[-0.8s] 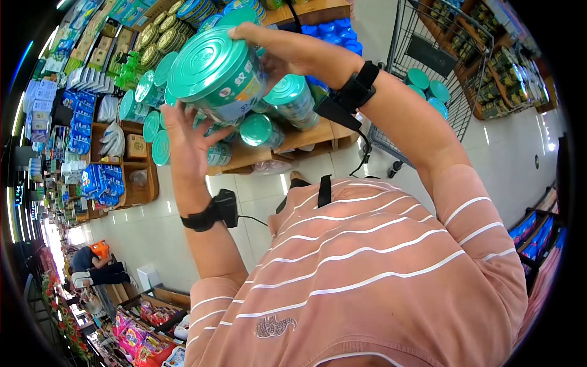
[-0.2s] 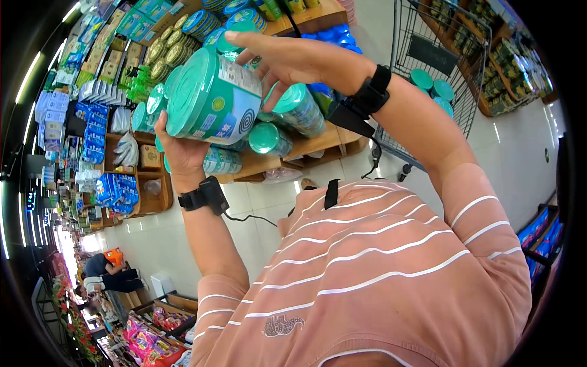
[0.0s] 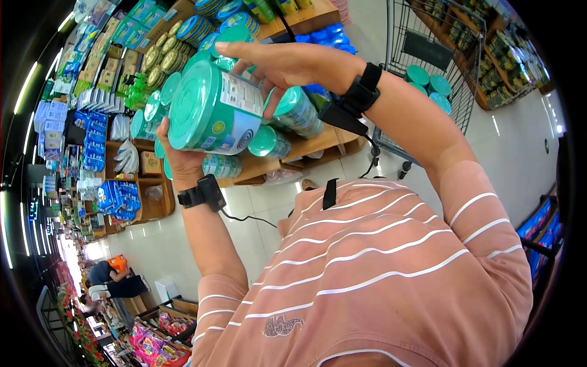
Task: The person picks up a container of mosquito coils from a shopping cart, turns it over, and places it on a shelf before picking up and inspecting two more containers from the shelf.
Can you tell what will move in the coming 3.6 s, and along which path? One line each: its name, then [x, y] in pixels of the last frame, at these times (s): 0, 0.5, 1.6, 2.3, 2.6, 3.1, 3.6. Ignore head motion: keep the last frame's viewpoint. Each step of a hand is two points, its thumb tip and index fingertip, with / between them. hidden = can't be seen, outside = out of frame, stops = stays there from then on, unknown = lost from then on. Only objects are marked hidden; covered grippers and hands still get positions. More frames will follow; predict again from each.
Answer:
teal mosquito coil container: [216, 108] [232, 106] [230, 104] [224, 120] [222, 132] [215, 147] [243, 157]
left hand: [163, 119]/[184, 99] [173, 107]/[200, 92] [183, 118]/[217, 107] [187, 128]/[199, 118] [192, 139]/[190, 130] [186, 157]/[197, 148] [219, 157]/[234, 154]
right hand: [221, 52]/[239, 80] [230, 65]/[240, 74] [251, 69]/[253, 96] [241, 87]/[239, 103] [233, 103]/[236, 114] [223, 129]/[232, 134] [252, 140]/[256, 143]

